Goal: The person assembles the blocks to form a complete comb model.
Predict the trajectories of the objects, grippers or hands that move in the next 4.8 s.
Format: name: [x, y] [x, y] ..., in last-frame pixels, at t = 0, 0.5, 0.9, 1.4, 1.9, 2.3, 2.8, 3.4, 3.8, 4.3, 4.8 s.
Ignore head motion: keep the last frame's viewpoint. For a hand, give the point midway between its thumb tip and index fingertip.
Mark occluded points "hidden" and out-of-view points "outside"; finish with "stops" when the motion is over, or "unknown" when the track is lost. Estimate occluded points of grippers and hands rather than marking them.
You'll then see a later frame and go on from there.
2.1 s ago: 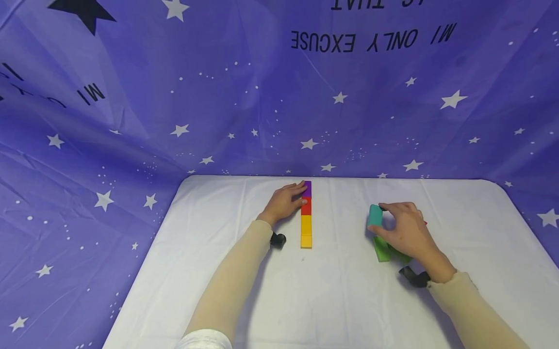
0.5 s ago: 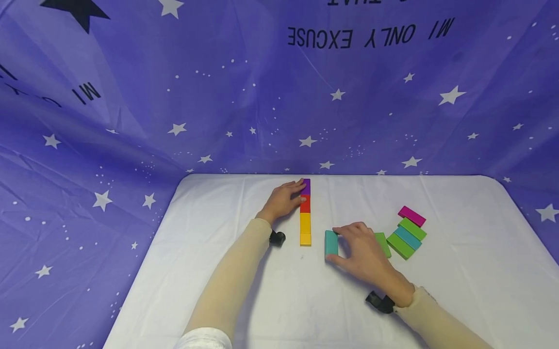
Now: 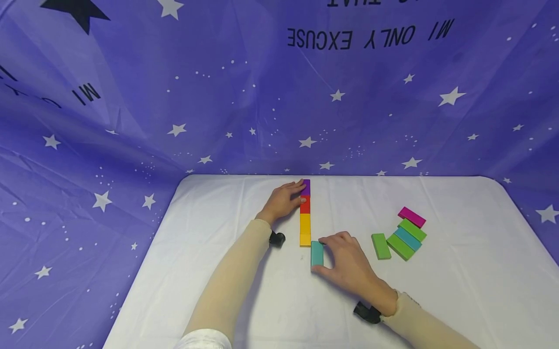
teal wooden block: [317, 255] [311, 260] [307, 263] [306, 259] stops
right hand: [315, 256] [308, 262] [304, 264] [303, 262] [303, 261] [312, 256] [340, 245] [370, 240] [381, 243] [381, 247] [378, 248]

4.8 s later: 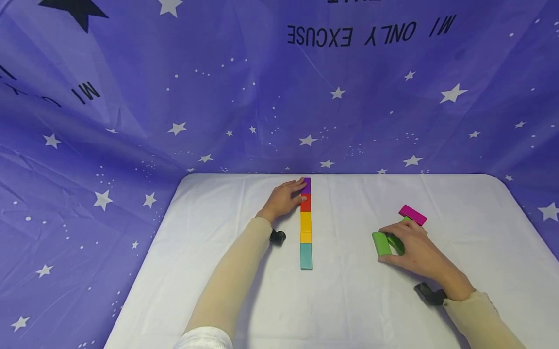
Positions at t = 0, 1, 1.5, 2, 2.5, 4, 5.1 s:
green wooden block: [382, 244] [369, 245] [359, 247] [345, 254] [331, 263] [310, 284] [308, 284]
right hand: [379, 247] [367, 246] [357, 248] [342, 255] [327, 265] [307, 287] [307, 287]

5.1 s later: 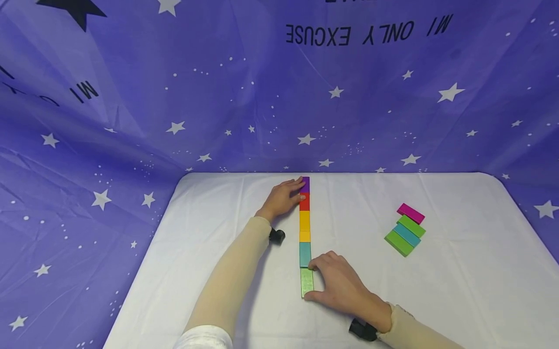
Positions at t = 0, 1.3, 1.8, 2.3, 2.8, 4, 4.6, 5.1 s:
magenta wooden block: [411, 213] [411, 213] [411, 213] [411, 213] [409, 212] [407, 210] [405, 208] [393, 201]
right hand: [306, 285] [342, 238] [374, 213] [401, 204] [414, 207] [410, 210] [408, 209] [394, 201]

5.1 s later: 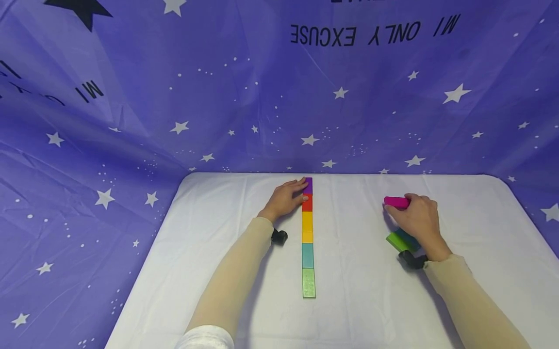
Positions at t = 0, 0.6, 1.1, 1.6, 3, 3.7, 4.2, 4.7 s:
magenta wooden block: [397, 203] [370, 194] [352, 188] [339, 185] [323, 181] stops
right hand: [398, 203] [370, 194] [353, 188] [339, 185] [322, 182] [325, 179] [339, 179] [362, 189]

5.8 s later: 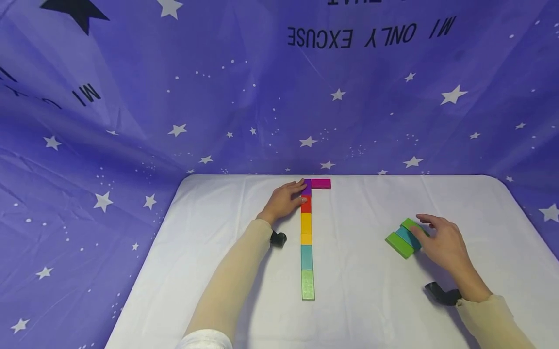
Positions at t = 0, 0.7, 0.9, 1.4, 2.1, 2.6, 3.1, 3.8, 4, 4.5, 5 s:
green wooden block: [412, 227] [413, 228] [412, 225] [413, 224] [414, 221] [402, 210] [379, 203] [351, 199] [345, 197] [332, 196] [324, 195]
right hand: [415, 222] [423, 228] [424, 222] [417, 223] [415, 222] [403, 210] [380, 203] [352, 199] [345, 198] [332, 196] [324, 195]

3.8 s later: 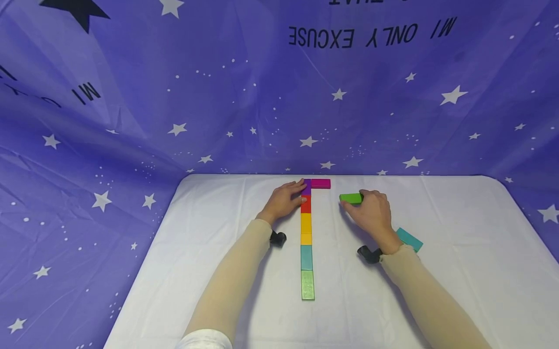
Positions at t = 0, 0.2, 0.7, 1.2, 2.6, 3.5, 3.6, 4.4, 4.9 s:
green wooden block: [351, 199] [345, 197] [332, 196] [324, 195] stops
right hand: [352, 199] [345, 198] [331, 196] [324, 195] [325, 195] [353, 199] [357, 200] [403, 222] [416, 236]

